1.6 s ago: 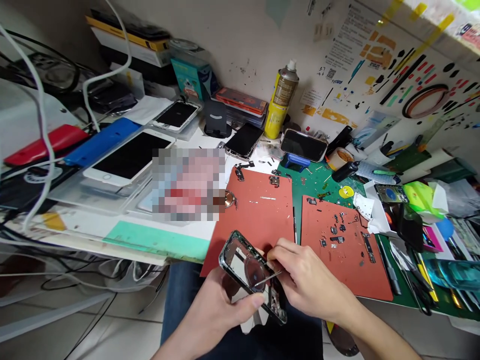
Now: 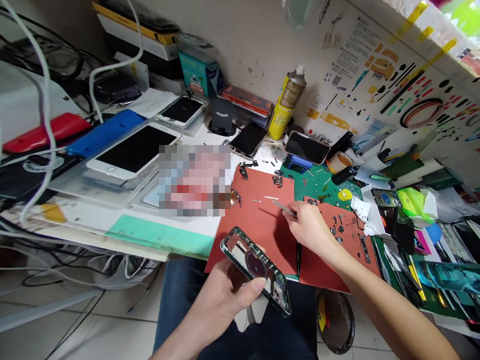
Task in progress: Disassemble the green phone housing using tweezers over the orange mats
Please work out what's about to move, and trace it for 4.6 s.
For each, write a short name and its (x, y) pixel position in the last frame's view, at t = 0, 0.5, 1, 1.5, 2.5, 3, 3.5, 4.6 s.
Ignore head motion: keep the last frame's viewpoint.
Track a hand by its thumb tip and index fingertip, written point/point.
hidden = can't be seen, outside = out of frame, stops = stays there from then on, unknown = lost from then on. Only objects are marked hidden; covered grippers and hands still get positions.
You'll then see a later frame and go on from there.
green phone housing with dark coil: (256, 270) (257, 268) (257, 268) (257, 265) (256, 262) (256, 268) (257, 267) (259, 287)
slim silver screwdriver: (289, 210) (340, 251) (324, 313) (316, 309) (307, 322) (317, 327) (316, 326) hidden
left hand: (266, 272)/(264, 267) (267, 281)/(259, 248) (269, 281)/(265, 261) (277, 278)/(273, 263) (278, 279)/(272, 269) (274, 278)/(268, 265) (274, 278)/(267, 262) (275, 306)/(271, 283)
right hand: (288, 212)/(291, 223) (351, 238)/(322, 248) (295, 282)/(286, 277) (292, 280)/(280, 279) (301, 296)/(277, 282) (299, 292)/(279, 287) (300, 291)/(277, 284) (297, 271)/(290, 277)

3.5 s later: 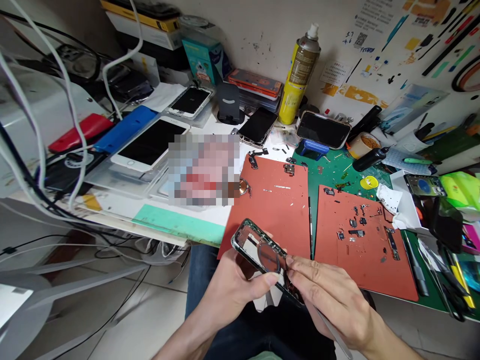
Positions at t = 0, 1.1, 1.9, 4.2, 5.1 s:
green phone housing with dark coil: (265, 258) (267, 278) (272, 308) hidden hidden
slim silver screwdriver: (329, 325) hidden (289, 313) hidden hidden
left hand: (282, 271)/(276, 253) (282, 300)/(280, 275) (282, 353)/(276, 299) unknown
right hand: (311, 285)/(286, 277) (308, 265)/(300, 271) (297, 282)/(288, 294) (341, 202)/(328, 198) (443, 232)/(432, 236)

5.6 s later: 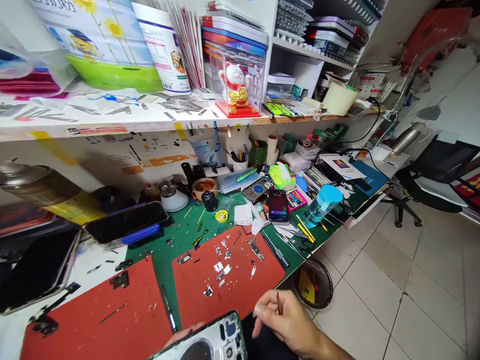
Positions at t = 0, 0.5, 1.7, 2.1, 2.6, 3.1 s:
slim silver screwdriver: (279, 303) (280, 313) outside outside outside outside
right hand: (255, 302)/(256, 317) (258, 320)/(259, 346) outside outside outside outside

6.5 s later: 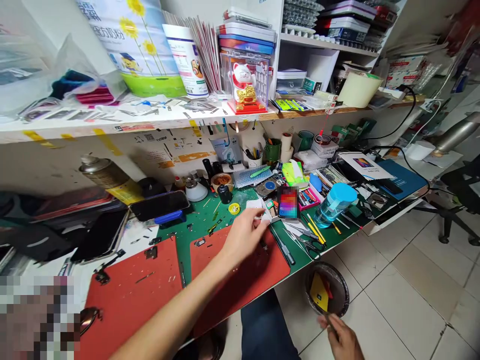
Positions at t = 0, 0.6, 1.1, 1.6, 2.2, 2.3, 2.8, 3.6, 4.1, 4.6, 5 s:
green phone housing with blue circle: (269, 186) (271, 182) (244, 246) outside outside outside outside outside outside outside outside
slim silver screwdriver: (327, 320) hidden hidden (276, 254) (274, 260) stops
left hand: (267, 220)/(267, 216) (272, 188)/(268, 181) (245, 265)/(233, 236) outside outside outside outside outside outside outside outside

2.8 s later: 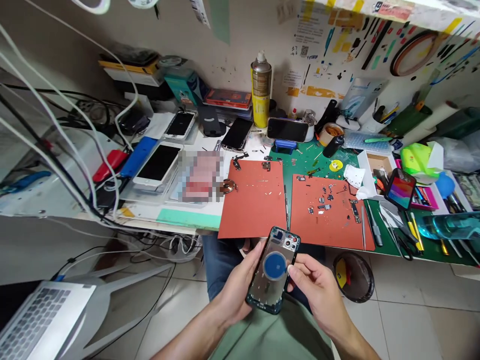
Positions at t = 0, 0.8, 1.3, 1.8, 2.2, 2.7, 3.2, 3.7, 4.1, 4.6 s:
green phone housing with blue circle: (273, 270) (273, 285) (270, 299) (271, 301) (268, 298) (269, 295) (268, 291) (270, 296) (270, 298) (263, 297)
left hand: (262, 241)/(282, 241) (276, 259)/(296, 264) (279, 266)/(302, 274) (277, 267)/(301, 289) (276, 267)/(298, 275) (275, 266)/(297, 276) (274, 264)/(297, 279) (276, 266)/(298, 284) (277, 265)/(299, 287) (270, 267)/(294, 278)
right hand: (291, 267)/(284, 269) (299, 253)/(283, 253) (298, 256)/(288, 264) (298, 256)/(290, 267) (298, 259)/(293, 261) (287, 258)/(289, 250) (298, 255)/(290, 251) (297, 258)/(287, 262) (298, 255)/(290, 264) (310, 255)/(309, 262)

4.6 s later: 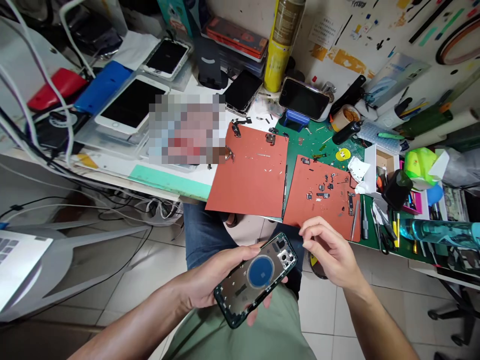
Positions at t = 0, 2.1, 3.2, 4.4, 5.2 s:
green phone housing with blue circle: (256, 279) (292, 263) (280, 269) (281, 263) (291, 269)
metal tweezers: (380, 219) (380, 219) (380, 219) (378, 215) (326, 280)
left hand: (263, 247)/(286, 260) (287, 243)/(306, 257) (278, 254)/(273, 224) (277, 244)/(278, 221) (282, 252)/(292, 233)
right hand: (306, 241)/(305, 248) (342, 249)/(342, 247) (358, 225)/(355, 227) (379, 230)/(376, 224) (316, 280)/(321, 273)

